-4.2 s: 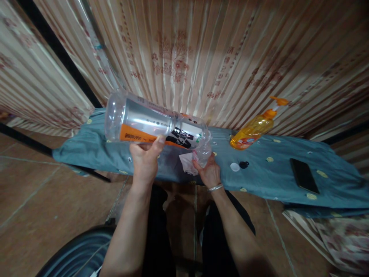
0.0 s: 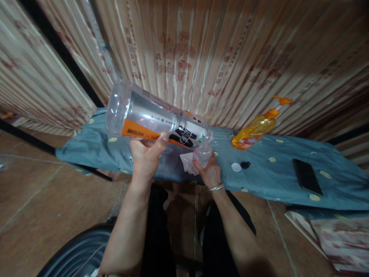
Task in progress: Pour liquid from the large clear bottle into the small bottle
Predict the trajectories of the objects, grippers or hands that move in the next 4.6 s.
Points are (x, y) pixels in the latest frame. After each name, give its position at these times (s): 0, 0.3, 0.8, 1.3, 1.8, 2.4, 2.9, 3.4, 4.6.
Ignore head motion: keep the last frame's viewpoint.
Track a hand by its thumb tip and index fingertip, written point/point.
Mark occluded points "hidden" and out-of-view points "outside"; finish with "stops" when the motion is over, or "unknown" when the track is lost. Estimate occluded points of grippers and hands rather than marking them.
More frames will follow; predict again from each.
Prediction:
large clear bottle with silver and orange label: (158, 120) (158, 119) (159, 118) (160, 118) (160, 117) (159, 117) (160, 115) (160, 115) (156, 132)
left hand: (168, 133)/(161, 128) (169, 133)/(160, 127) (172, 133)/(160, 120) (175, 134)/(162, 115) (175, 133)/(165, 128) (175, 132)/(165, 121) (175, 131)/(166, 127) (177, 131)/(166, 125) (154, 134)/(155, 136)

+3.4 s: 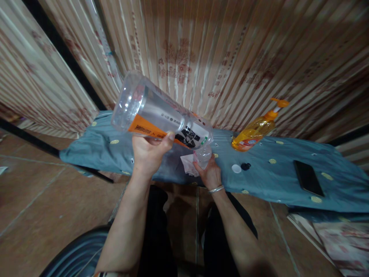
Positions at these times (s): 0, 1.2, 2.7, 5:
large clear bottle with silver and orange label: (161, 117) (156, 133) (161, 126) (160, 125)
black bottle cap: (246, 166) (246, 166) (246, 166) (234, 142)
left hand: (178, 132)/(167, 126) (156, 135)/(156, 137) (159, 139)/(170, 137) (202, 162)/(197, 149)
right hand: (194, 160)/(208, 152) (194, 161)/(207, 152) (196, 161)/(209, 155) (231, 150)/(231, 142)

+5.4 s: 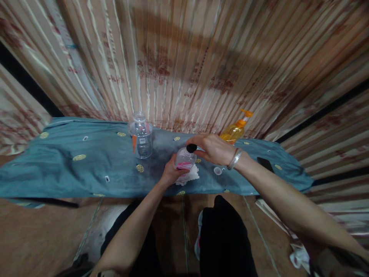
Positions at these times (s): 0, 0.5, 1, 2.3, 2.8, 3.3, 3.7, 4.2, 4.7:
white tissue: (189, 175) (189, 175) (189, 175) (189, 175) (185, 178) (201, 158) (192, 155) (180, 146) (180, 159)
right hand: (195, 152)/(186, 149) (190, 155)/(180, 144) (186, 149)/(189, 144) (190, 152)/(190, 142) (191, 170)/(192, 165) (201, 152)/(204, 152) (183, 164)/(186, 149) (176, 163)/(171, 155) (182, 175)/(172, 165)

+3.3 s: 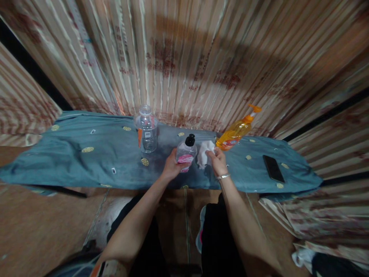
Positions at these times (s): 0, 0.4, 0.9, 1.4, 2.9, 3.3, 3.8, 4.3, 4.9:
black bottle cap: (190, 140) (190, 142) (192, 142) (194, 142) (193, 141) (193, 142) (199, 143) (188, 138) (183, 133)
white tissue: (205, 153) (197, 149) (184, 140) (185, 153) (199, 149) (197, 159) (202, 157) (197, 145) (184, 171)
right hand: (205, 148)/(208, 147) (187, 158)/(190, 144) (180, 157)/(175, 150) (186, 169)/(176, 159) (188, 159)/(196, 145) (187, 165)/(188, 156) (194, 159)/(190, 153) (194, 153)/(190, 142) (188, 158)/(182, 160)

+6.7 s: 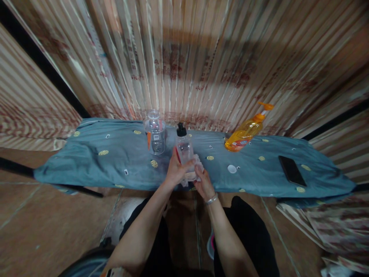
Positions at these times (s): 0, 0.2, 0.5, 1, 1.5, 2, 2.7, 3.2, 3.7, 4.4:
small clear bottle with pink label: hidden hidden (188, 156) (179, 154) (180, 152) (196, 151) (250, 144) (245, 149) (244, 151) (242, 151)
black bottle cap: hidden hidden (185, 133) (175, 130) (176, 129) (201, 134) (263, 127) (260, 134) stops
white tissue: (195, 169) (196, 161) (199, 148) (201, 162) (204, 170) (200, 168) (194, 165) stops

